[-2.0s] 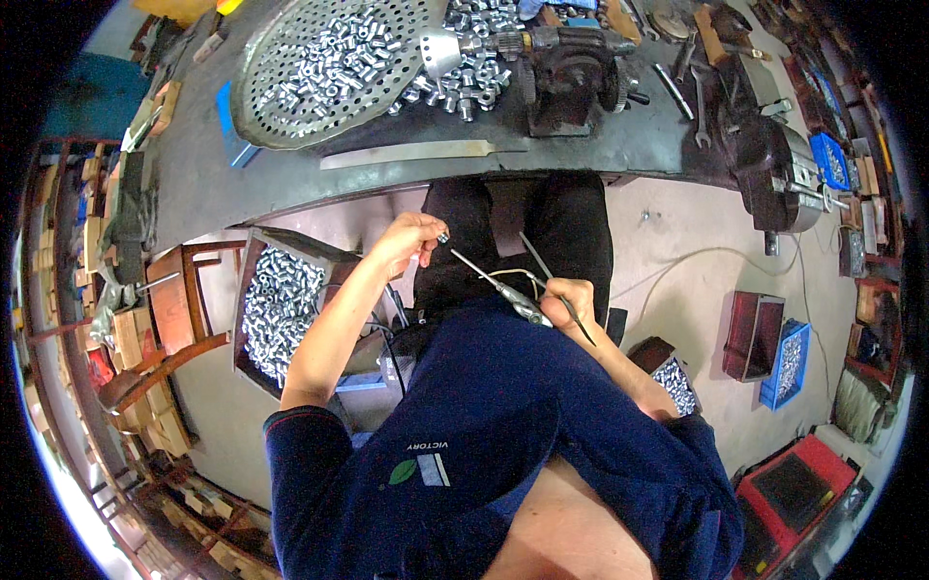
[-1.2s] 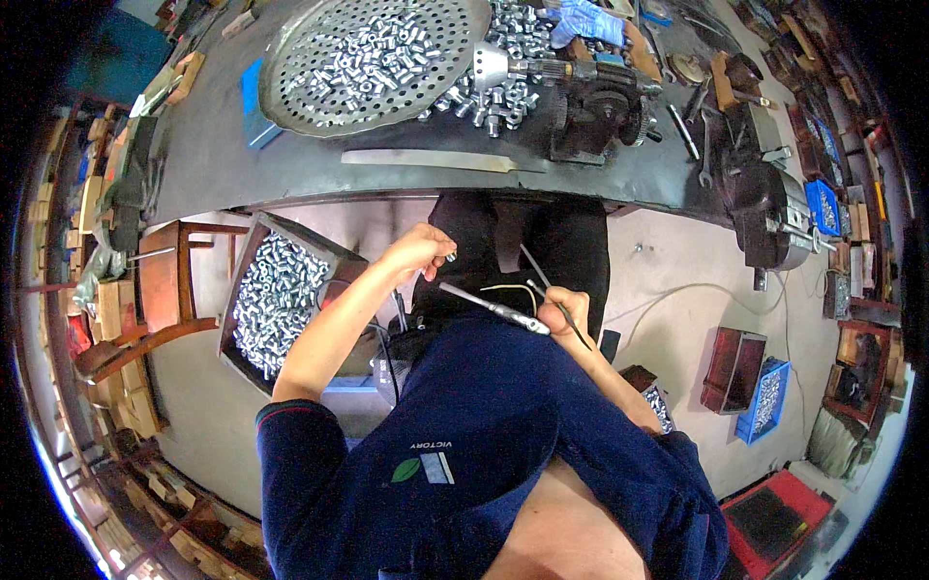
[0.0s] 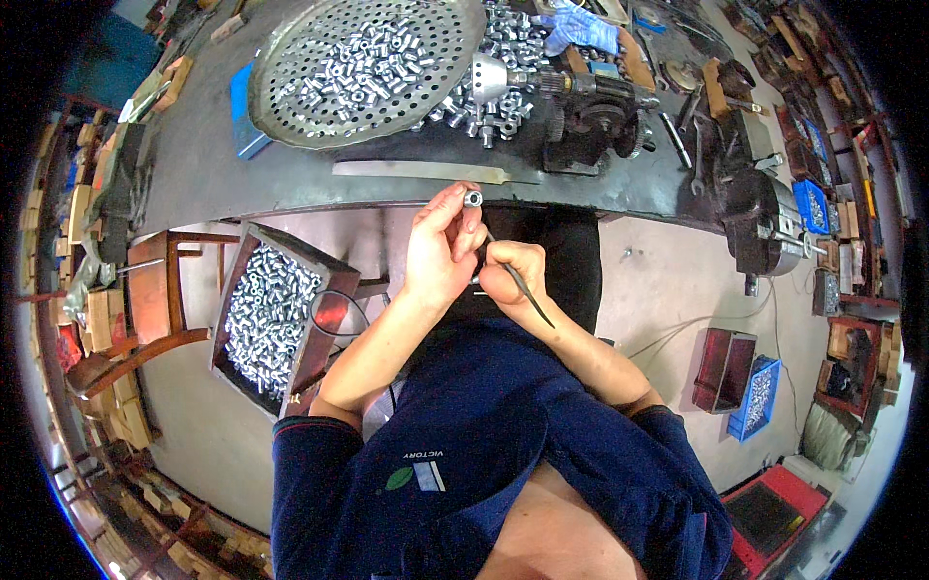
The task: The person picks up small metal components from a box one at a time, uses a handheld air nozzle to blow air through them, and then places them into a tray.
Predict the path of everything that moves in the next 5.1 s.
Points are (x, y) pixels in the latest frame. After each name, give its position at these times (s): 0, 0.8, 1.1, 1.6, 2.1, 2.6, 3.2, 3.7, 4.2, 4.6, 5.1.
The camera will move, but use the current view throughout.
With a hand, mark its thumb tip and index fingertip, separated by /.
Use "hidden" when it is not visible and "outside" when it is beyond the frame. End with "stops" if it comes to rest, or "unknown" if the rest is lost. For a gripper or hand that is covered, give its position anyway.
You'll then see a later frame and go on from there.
long thin dark file: (514, 273) (525, 270) (515, 272) (528, 258) (553, 268) (538, 261) (543, 260) (558, 272) (543, 274) (559, 275) (586, 293)
short steel plug gauge: hidden (496, 262) (493, 262) (510, 254) (507, 246) (503, 256) (503, 257) (530, 260) (517, 263) (514, 261) (564, 285)
small silver metal fitting: (473, 199) (481, 252) (478, 254) (492, 243) (470, 194) (483, 193) (490, 196) (469, 212) (499, 255) (497, 255) (484, 199)
left hand: (451, 189)/(474, 190) (477, 247)/(486, 247) (472, 244)/(479, 255) (492, 239)/(499, 234) (452, 194)/(468, 180) (456, 181)/(482, 184) (470, 186)/(495, 192) (459, 201)/(477, 201) (498, 241)/(504, 248) (501, 243)/(505, 252) (492, 203)/(496, 192)
right hand: (480, 269)/(504, 273) (492, 300)/(525, 288) (493, 293)/(519, 285) (513, 280)/(538, 290) (517, 266)/(535, 287) (515, 266)/(535, 280) (504, 265)/(525, 281) (535, 299)/(561, 288) (516, 299)/(540, 288) (518, 278)/(542, 295) (571, 307)/(580, 319)

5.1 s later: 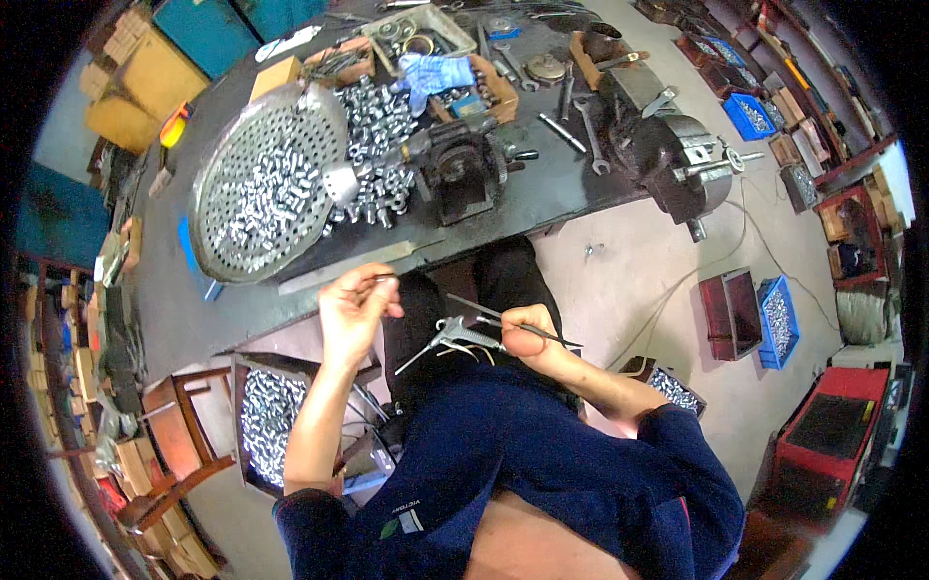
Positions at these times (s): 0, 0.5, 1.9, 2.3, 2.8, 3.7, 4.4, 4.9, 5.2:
long thin dark file: (514, 320) (556, 317) (476, 343) (458, 338) (459, 340) (436, 337) (428, 345) (450, 336) (439, 352)
short steel plug gauge: (491, 322) (536, 313) (456, 348) hidden hidden hidden (402, 344) (427, 349) (412, 366)
small silver metal fitting: (385, 280) (594, 103) hidden hidden hidden hidden hidden hidden hidden
small silver metal fitting: hidden hidden hidden hidden (259, 386) (325, 351) (387, 344) (355, 326) (357, 331)
left hand: (392, 281)/(393, 270) (595, 112)/(586, 108) (240, 402)/(237, 392) (268, 387)/(260, 387) (271, 387)/(268, 389) (315, 360)/(317, 342) (388, 350)/(391, 336) (363, 332)/(355, 322) (365, 340)/(357, 327)
right hand: (499, 340)/(523, 344) (547, 330)/(557, 344) (474, 355)/(495, 360) (458, 348)/(478, 355) (455, 354)/(474, 358) (428, 366)/(456, 349) (414, 376)/(428, 358) (449, 371)/(475, 350) (429, 388)/(463, 361)

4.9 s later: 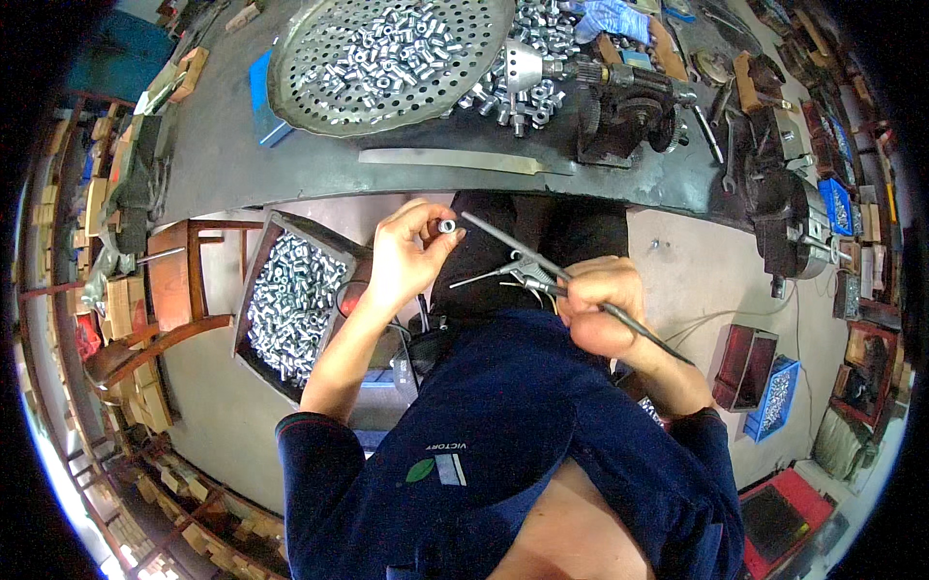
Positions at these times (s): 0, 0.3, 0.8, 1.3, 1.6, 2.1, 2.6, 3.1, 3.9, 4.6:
long thin dark file: (578, 284) (566, 298) (580, 253) (564, 275) (549, 274) (547, 285) (537, 285) (528, 289) (562, 297) (583, 251)
short steel plug gauge: (546, 287) (528, 301) (550, 246) (541, 273) (528, 274) (519, 275) (509, 276) (497, 278) (533, 299) (554, 245)
small silver metal fitting: (447, 226) (450, 232) (436, 158) hidden hidden hidden hidden hidden hidden hidden
small silver metal fitting: hidden hidden hidden hidden hidden (312, 253) (347, 242) (476, 272) (436, 228) (408, 123)
left hand: (453, 236)/(450, 221) (453, 245)/(453, 228) (445, 163)/(439, 146) (278, 175)/(273, 161) (304, 262)/(298, 259) (315, 260)/(312, 252) (341, 246)/(341, 230) (466, 254)/(481, 263) (440, 235)/(439, 220) (417, 130)/(414, 113)
right hand: (566, 322)/(594, 309) (546, 336)/(581, 317) (558, 288)/(585, 280) (554, 295)/(579, 299) (543, 291)/(565, 298) (541, 308)/(553, 310) (524, 311)/(554, 304) (507, 325)/(538, 299) (548, 334)/(588, 315) (562, 280)/(582, 279)

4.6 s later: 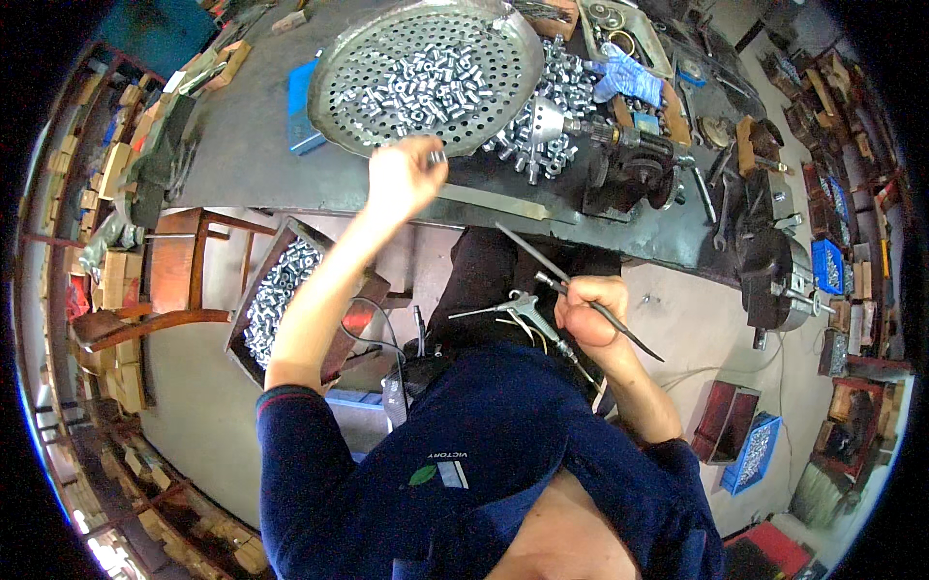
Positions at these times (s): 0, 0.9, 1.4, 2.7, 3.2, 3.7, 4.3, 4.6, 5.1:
long thin dark file: (579, 291) (540, 310) (534, 317) (556, 314) (521, 309) (565, 308) (552, 311) (556, 317) (542, 317)
short steel plug gauge: (553, 284) (523, 308) hidden (532, 311) (488, 297) (540, 301) (532, 309) hidden hidden
small silver metal fitting: hidden (309, 256) (318, 246) (451, 254) (481, 272) (383, 82) hidden hidden hidden
small silver metal fitting: hidden hidden hidden hidden hidden hidden hidden (294, 253) (326, 244)
left hand: (441, 165)/(441, 149) (317, 265)/(307, 261) (322, 253)/(315, 240) (453, 263)/(457, 249) (473, 277)/(481, 262) (403, 93)/(394, 70) (307, 268)/(298, 260) (309, 266)/(301, 262) (327, 236)/(324, 238)
right hand: (558, 316)/(576, 318) (529, 331)/(548, 334) (529, 335)/(550, 335) (536, 344)/(566, 332) (497, 329)/(530, 317) (546, 332)/(570, 332) (541, 331)/(563, 334) (539, 334)/(565, 339) (534, 338)/(557, 336)

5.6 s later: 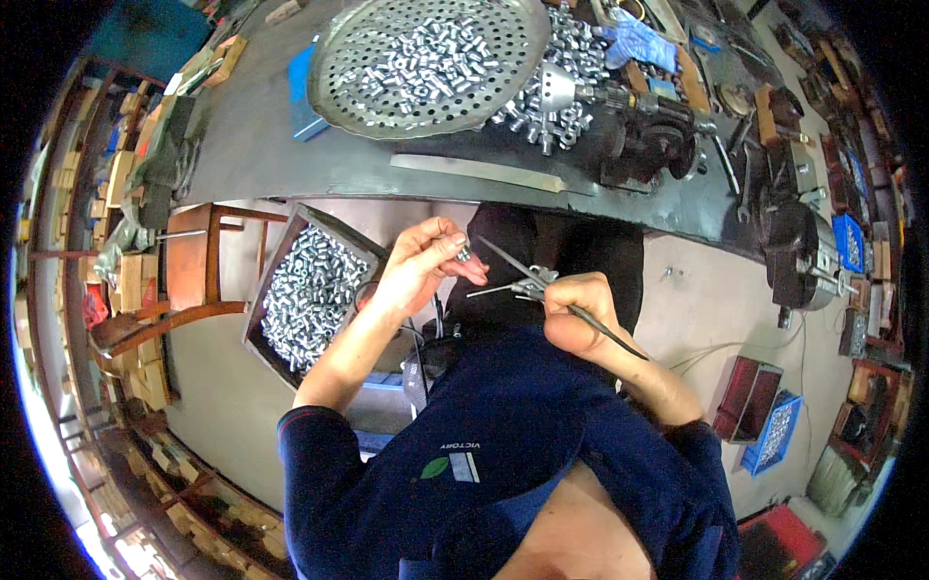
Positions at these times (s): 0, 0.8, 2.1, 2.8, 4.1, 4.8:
long thin dark file: (562, 299) (534, 294) (579, 304) (598, 274) (570, 295) (558, 292)
short steel plug gauge: hidden (510, 282) (547, 300) (569, 265) hidden (530, 280)
small silver metal fitting: (463, 252) (495, 277) (468, 229) (427, 69) hidden hidden
small silver metal fitting: hidden hidden hidden hidden (318, 239) (507, 274)
left hand: (454, 237)/(463, 240) (489, 266)/(492, 273) (471, 237)/(471, 223) (439, 84)/(427, 69) (316, 238)/(320, 234) (491, 255)/(511, 273)
right hand: (537, 323)/(572, 317) (519, 318)/(531, 308) (561, 332)/(596, 324) (574, 302)/(603, 298) (559, 315)/(578, 317) (536, 323)/(564, 305)

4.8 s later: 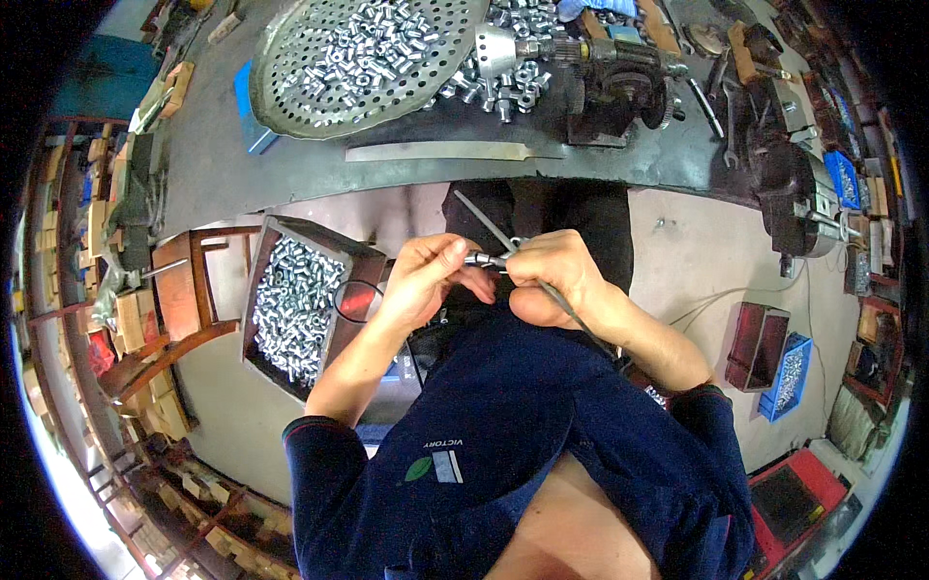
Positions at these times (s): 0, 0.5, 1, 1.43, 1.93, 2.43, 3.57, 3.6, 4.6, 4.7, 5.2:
long thin dark file: (531, 271) (545, 258) (526, 284) (563, 239) (551, 255) (543, 265) (530, 275) (531, 281) (546, 278) (521, 263) (560, 252)
short steel plug gauge: (499, 262) (507, 252) (482, 278) (532, 235) (526, 253) hidden (499, 266) (497, 268) (501, 276) (481, 258) (528, 248)
small silver metal fitting: (476, 258) (457, 239) (456, 236) (383, 93) hidden hidden hidden hidden hidden hidden hidden
small silver metal fitting: hidden hidden hidden hidden hidden (300, 241) (475, 260) (479, 258) (456, 228) (476, 232) (334, 46)
left hand: (455, 241)/(482, 256) (462, 249)/(461, 232) (452, 244)/(452, 229) (395, 99)/(381, 83) (275, 248)/(270, 235) (309, 250)/(301, 249) (455, 244)/(482, 248) (461, 249)/(484, 248) (458, 238)/(456, 222) (471, 240)/(471, 223) (357, 48)/(333, 30)
right hand: (511, 307)/(540, 284) (518, 286)/(552, 278) (498, 315)/(536, 293) (537, 278)/(576, 266) (535, 284)/(563, 280) (529, 288)/(552, 286) (505, 325)/(541, 292) (507, 319)/(537, 292) (515, 313)/(556, 291) (493, 295)/(532, 275) (540, 284)/(573, 275)

